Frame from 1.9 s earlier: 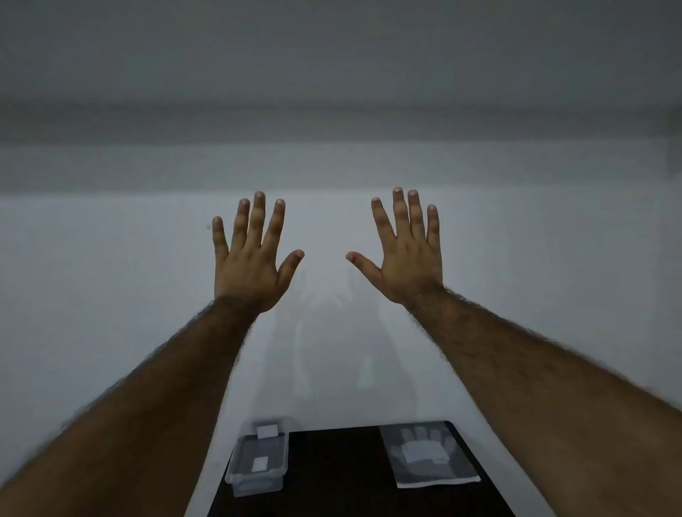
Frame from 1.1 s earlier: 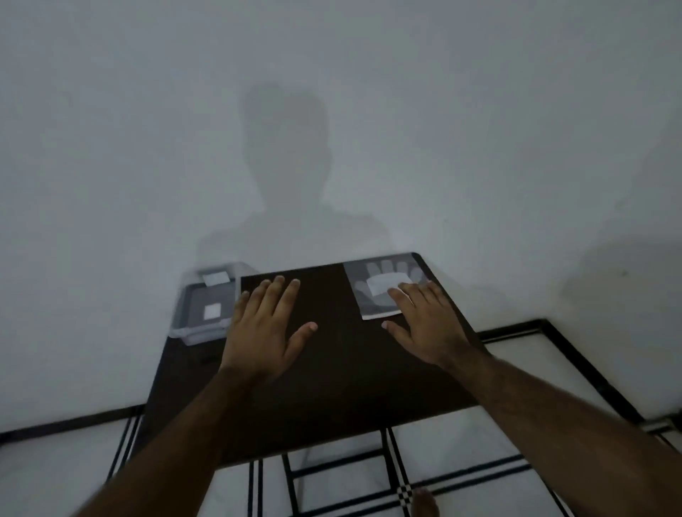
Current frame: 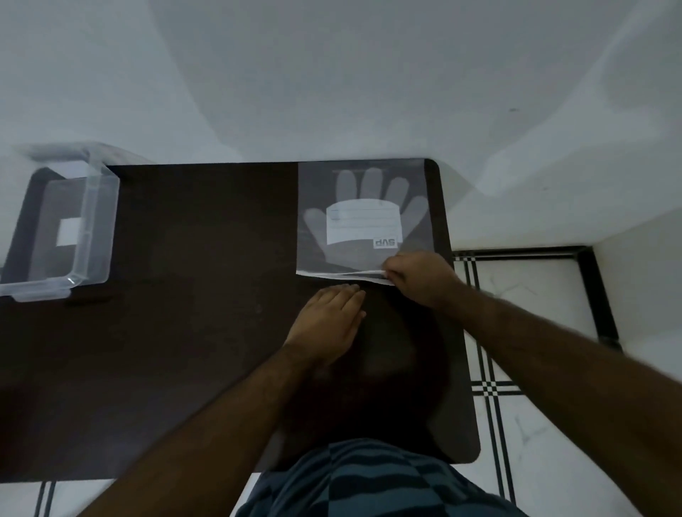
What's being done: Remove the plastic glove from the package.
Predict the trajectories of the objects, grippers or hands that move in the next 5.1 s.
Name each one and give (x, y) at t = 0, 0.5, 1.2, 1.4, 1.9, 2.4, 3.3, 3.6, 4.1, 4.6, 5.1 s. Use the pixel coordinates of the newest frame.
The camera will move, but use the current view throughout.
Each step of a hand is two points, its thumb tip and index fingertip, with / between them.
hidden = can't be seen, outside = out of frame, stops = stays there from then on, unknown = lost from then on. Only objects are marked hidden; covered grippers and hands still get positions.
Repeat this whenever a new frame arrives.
translucent zip bag with white label: (363, 221) (369, 217) (366, 216) (364, 216) (365, 212) (369, 206) (365, 216) stops
clear plastic glove: (365, 222) (365, 222) (365, 222) (365, 222) (363, 214) (367, 210) (360, 264) (361, 298) (331, 347) (297, 376) (306, 370)
clear plastic glove: hidden hidden hidden hidden hidden hidden (362, 264) (361, 299) (330, 350) (291, 383) (296, 381)
left hand: (361, 311)/(361, 287) (367, 284)/(364, 273) (360, 288)/(358, 263) (357, 291)/(357, 268) (377, 262)/(373, 255) (387, 254)/(383, 247) (375, 306)/(373, 306) (362, 349)/(358, 352) (322, 411)/(318, 412) (284, 463)/(281, 455) (213, 451)/(221, 437)
right hand: (386, 272)/(390, 274) (391, 261)/(397, 261) (386, 253)/(393, 258) (386, 253)/(392, 258) (387, 241)/(391, 244) (389, 230)/(393, 237) (378, 234)/(378, 211) (384, 240)/(379, 211) (343, 292)/(339, 272) (307, 389)/(304, 367) (247, 436)/(264, 425)

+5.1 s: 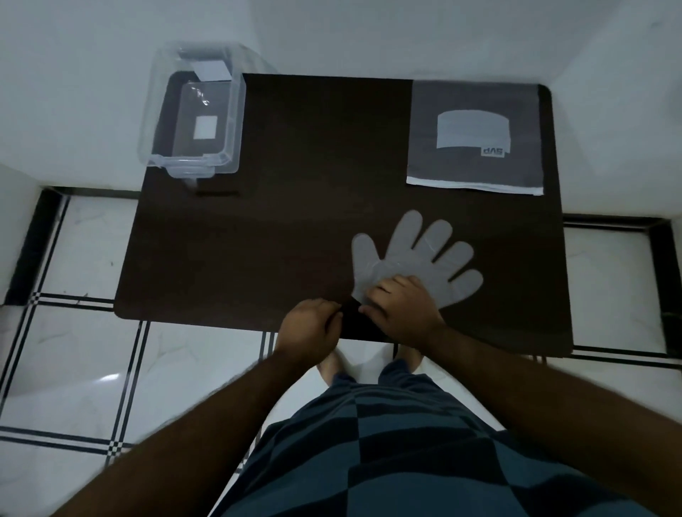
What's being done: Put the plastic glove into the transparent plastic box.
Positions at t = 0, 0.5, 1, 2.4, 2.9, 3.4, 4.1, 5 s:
clear plastic glove: (410, 267) (409, 270) (406, 271) (414, 276) (410, 279) (431, 272) (514, 214) (388, 129)
clear plastic glove: (410, 267) (413, 268) (411, 271) (411, 280) (397, 293) (396, 290) (404, 273) (404, 273)
left hand: (339, 312)/(340, 307) (324, 294)/(328, 293) (336, 293)/(342, 293) (369, 302)/(371, 297) (379, 300)/(382, 282) (391, 314)/(400, 287) (466, 195)/(469, 123) (349, 103)/(357, 90)
right hand: (365, 306)/(376, 303) (363, 294)/(367, 299) (357, 295)/(366, 301) (405, 287)/(402, 292) (426, 284)/(417, 289) (451, 270)/(440, 271) (512, 166)/(497, 180) (432, 109)/(423, 101)

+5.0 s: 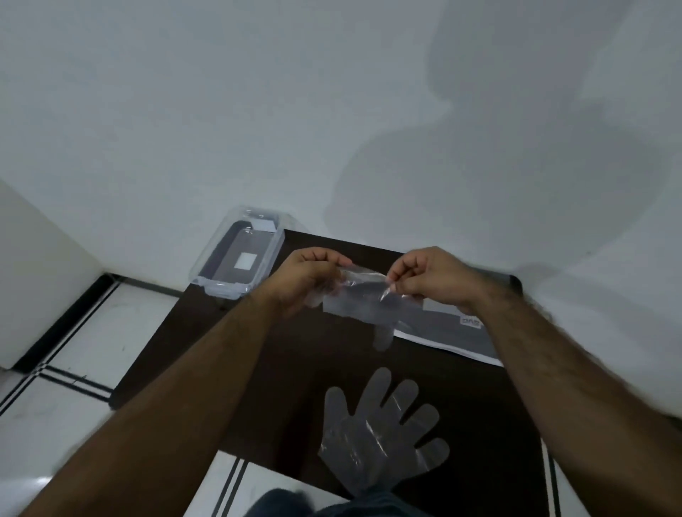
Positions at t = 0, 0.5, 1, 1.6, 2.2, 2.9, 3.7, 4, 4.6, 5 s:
clear plastic glove: (365, 298) (277, 260) (233, 212) (223, 176) (238, 224) (248, 255) (251, 259) (256, 261) (252, 258) (248, 256)
left hand: (341, 277)/(349, 268) (248, 234)/(248, 221) (209, 180)/(209, 168) (190, 168)/(193, 168) (213, 241)/(218, 238) (221, 277)/(225, 277) (234, 267)/(242, 263) (244, 271)/(257, 257) (230, 282)/(225, 275) (220, 287)/(218, 278)
right hand: (397, 291)/(391, 286) (302, 247)/(293, 233) (253, 181)/(247, 177) (240, 176)/(235, 174) (250, 244)/(249, 247) (258, 284)/(256, 281) (267, 268)/(268, 259) (269, 266)/(270, 254) (265, 284)/(263, 283) (259, 284)/(265, 284)

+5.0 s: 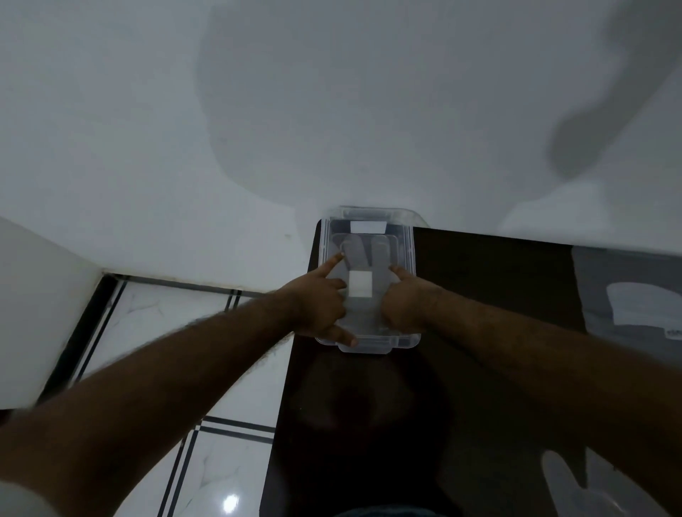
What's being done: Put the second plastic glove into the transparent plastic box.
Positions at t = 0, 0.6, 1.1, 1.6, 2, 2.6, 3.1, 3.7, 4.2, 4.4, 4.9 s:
clear plastic glove: (594, 490) (594, 490) outside outside outside outside (380, 345) (360, 202) (342, 193) (338, 245) (350, 262)
left hand: (352, 344)/(322, 316) (395, 383)/(375, 365) outside outside outside outside (316, 285)/(313, 287) (318, 158)/(319, 160) (300, 118)/(299, 124) (302, 174)/(303, 175) (319, 202)/(320, 206)
right hand: (393, 322)/(393, 317) (455, 379)/(427, 358) outside outside outside outside (414, 290)/(412, 278) (388, 172)/(390, 158) (398, 146)/(402, 130) (396, 208)/(394, 191) (379, 223)/(375, 218)

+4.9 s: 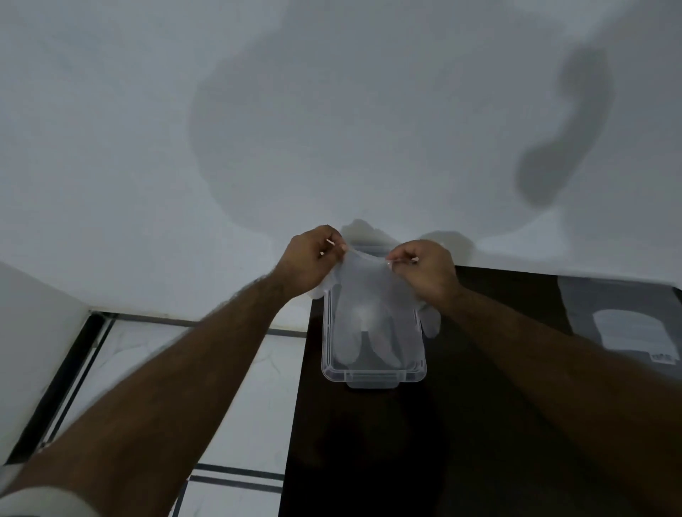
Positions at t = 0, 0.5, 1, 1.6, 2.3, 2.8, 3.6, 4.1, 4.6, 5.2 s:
clear plastic glove: (371, 301) (362, 244) (365, 282) (371, 319) (370, 313) stops
left hand: (340, 247)/(342, 251) (339, 209)/(337, 212) (345, 301)/(346, 296) (357, 356)/(354, 351) (359, 346)/(356, 348) (357, 335)/(352, 337) (349, 347)/(347, 343) (354, 347)/(351, 347) (355, 346)/(353, 345) (379, 353)/(349, 351)
right hand: (394, 264)/(390, 260) (383, 228)/(382, 221) (391, 297)/(387, 286) (385, 353)/(380, 331) (380, 290)/(383, 294) (378, 271)/(377, 273) (387, 292)/(390, 288) (373, 301)/(391, 281) (387, 272)/(389, 272) (384, 313)/(389, 308)

